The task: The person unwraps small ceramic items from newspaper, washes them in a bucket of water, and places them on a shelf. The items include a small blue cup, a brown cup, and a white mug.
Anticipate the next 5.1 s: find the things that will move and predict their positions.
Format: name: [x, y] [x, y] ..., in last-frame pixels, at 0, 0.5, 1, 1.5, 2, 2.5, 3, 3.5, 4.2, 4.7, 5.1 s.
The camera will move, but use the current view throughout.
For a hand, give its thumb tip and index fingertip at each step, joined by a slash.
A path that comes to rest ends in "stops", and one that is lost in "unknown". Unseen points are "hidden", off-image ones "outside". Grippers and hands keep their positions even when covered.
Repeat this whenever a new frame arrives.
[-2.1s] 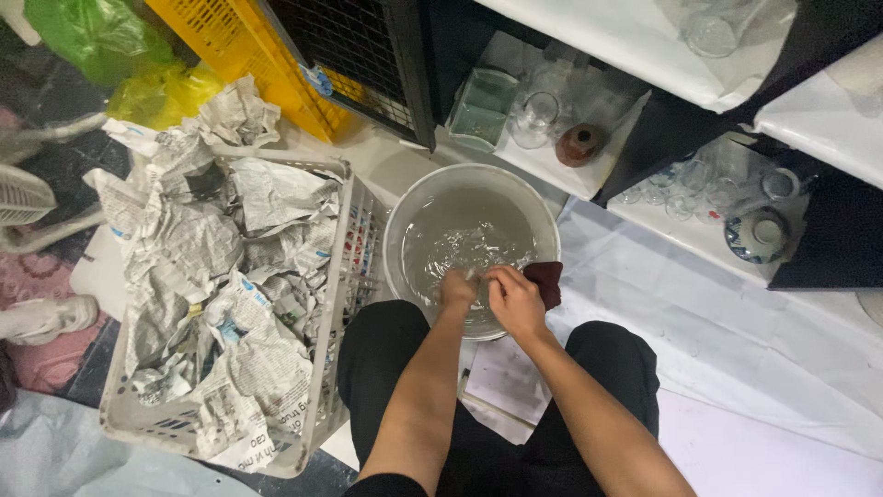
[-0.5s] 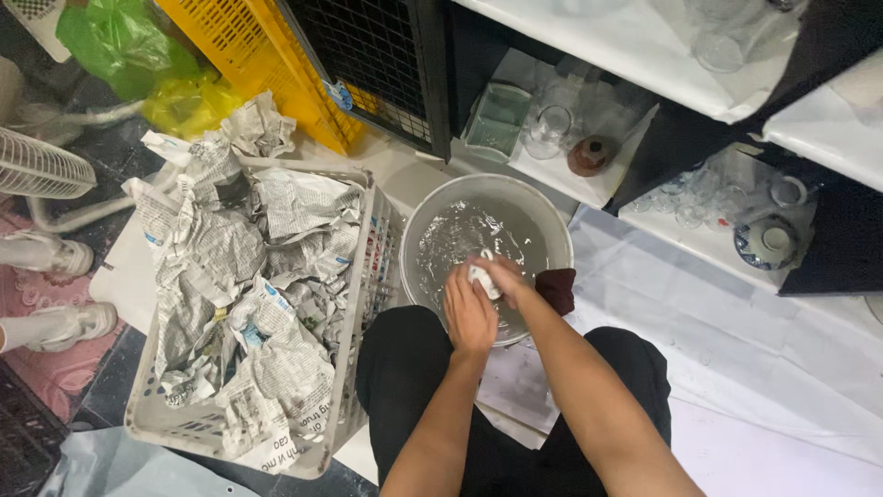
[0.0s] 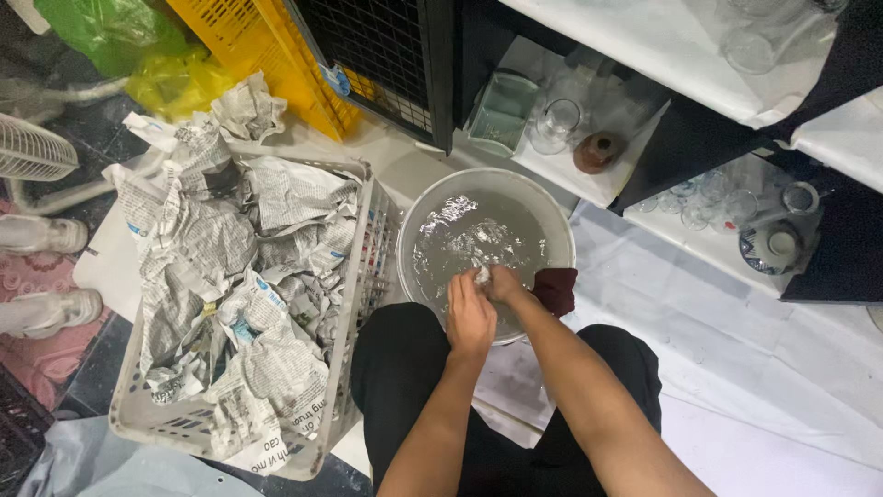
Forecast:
white patterned ceramic cup: [481, 276] [487, 275] [480, 277] [479, 277] [478, 275] [487, 247] [519, 235] [662, 26] [650, 18] [675, 5] outside
left hand: [479, 294]/[476, 271] [481, 297]/[475, 273] [489, 273]/[475, 257] [504, 295]/[471, 260] [507, 297]/[466, 255] [495, 294]/[463, 260] [530, 268]/[511, 227] [703, 76]/outside [662, 87]/outside [679, 63]/outside [680, 49]/outside
right hand: [478, 288]/[484, 281] [499, 248]/[491, 264] [497, 264]/[480, 265] [503, 286]/[495, 262] [508, 283]/[511, 296] [506, 271]/[506, 275] [543, 265]/[542, 267] [722, 71]/[694, 89] [694, 61]/[700, 60] [717, 82]/[744, 30] [693, 91]/[745, 19]

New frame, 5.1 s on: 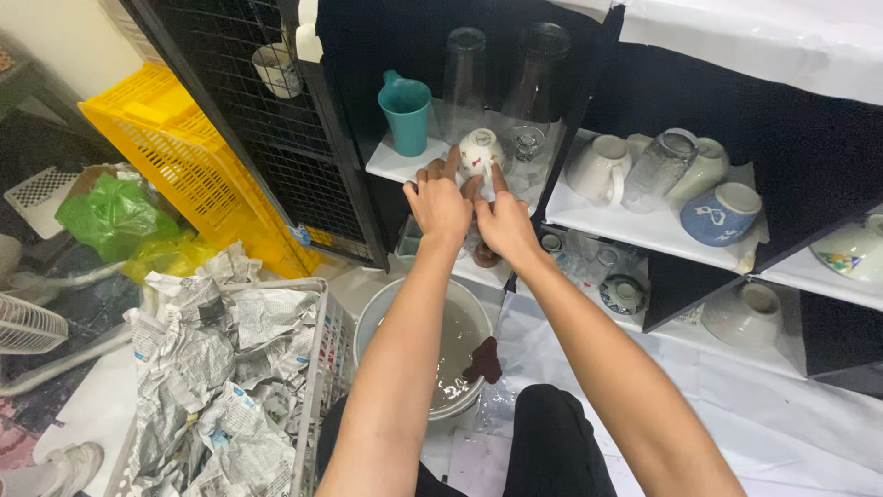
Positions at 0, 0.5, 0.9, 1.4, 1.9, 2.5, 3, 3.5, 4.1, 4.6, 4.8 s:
crumpled newspaper sheets: [221, 387] [221, 387] [221, 387] [203, 399] [238, 381] [250, 379] [253, 380] [224, 383] [247, 372] [234, 380] [205, 382]
left hand: [477, 180]/[453, 146] [432, 302]/[434, 303] [410, 353]/[404, 334] [258, 411]/[233, 383] [281, 440]/[268, 409] [294, 444]/[288, 416] [290, 430]/[289, 423] [263, 423]/[244, 399] [267, 410]/[237, 409] [296, 412]/[265, 415] [316, 396]/[280, 389]
right hand: [481, 200]/[499, 163] [463, 309]/[465, 307] [426, 356]/[423, 333] [267, 388]/[257, 378] [288, 391]/[311, 349] [297, 398]/[282, 343] [296, 406]/[292, 359] [278, 491]/[283, 481] [324, 452]/[322, 438] [261, 451]/[267, 435] [173, 434]/[150, 423]

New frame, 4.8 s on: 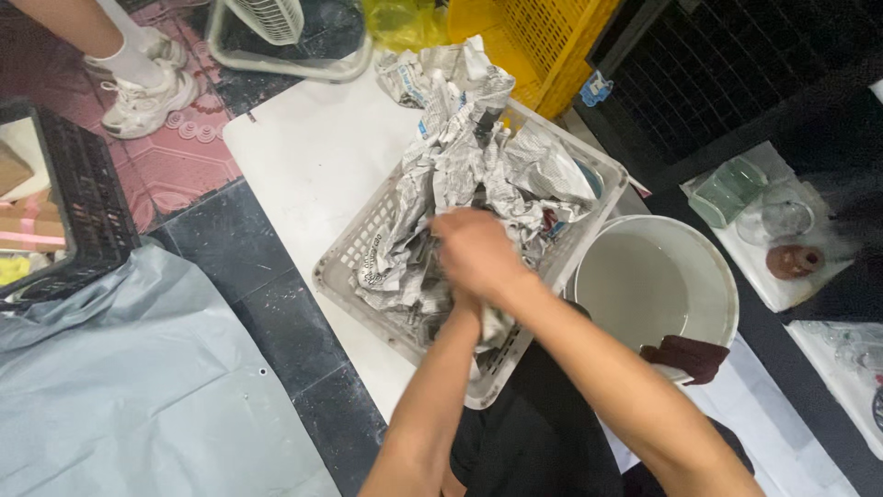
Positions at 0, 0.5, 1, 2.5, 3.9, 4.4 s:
newspaper-wrapped ceramic item: hidden hidden hidden hidden [441, 264] [635, 340]
crumpled newspaper sheets: [458, 207] [463, 232] [474, 229] [476, 216] [497, 218] [497, 218]
left hand: [509, 282]/[478, 252] [493, 297]/[482, 273] [407, 271]/[396, 246] [419, 224]/[417, 217] [424, 265]/[422, 252] [633, 371]/[629, 342]
right hand: [449, 249]/[433, 222] [438, 291]/[408, 271] [462, 294]/[447, 264] [465, 294]/[463, 277] [450, 324]/[480, 227] [674, 399]/[656, 307]

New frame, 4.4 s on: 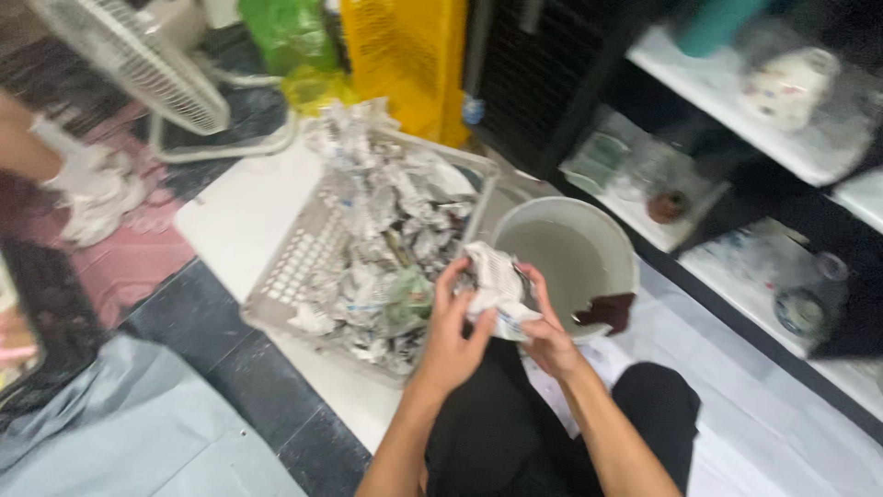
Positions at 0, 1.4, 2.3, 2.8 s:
newspaper-wrapped ceramic item: [494, 289] [591, 381] [599, 379] [590, 381]
left hand: [492, 312]/[485, 290] [623, 420]/[587, 358] [613, 401]/[576, 352] [609, 405]/[573, 351]
right hand: [528, 326]/[519, 262] [618, 373]/[609, 346] [600, 389]/[604, 380] [613, 401]/[617, 394]

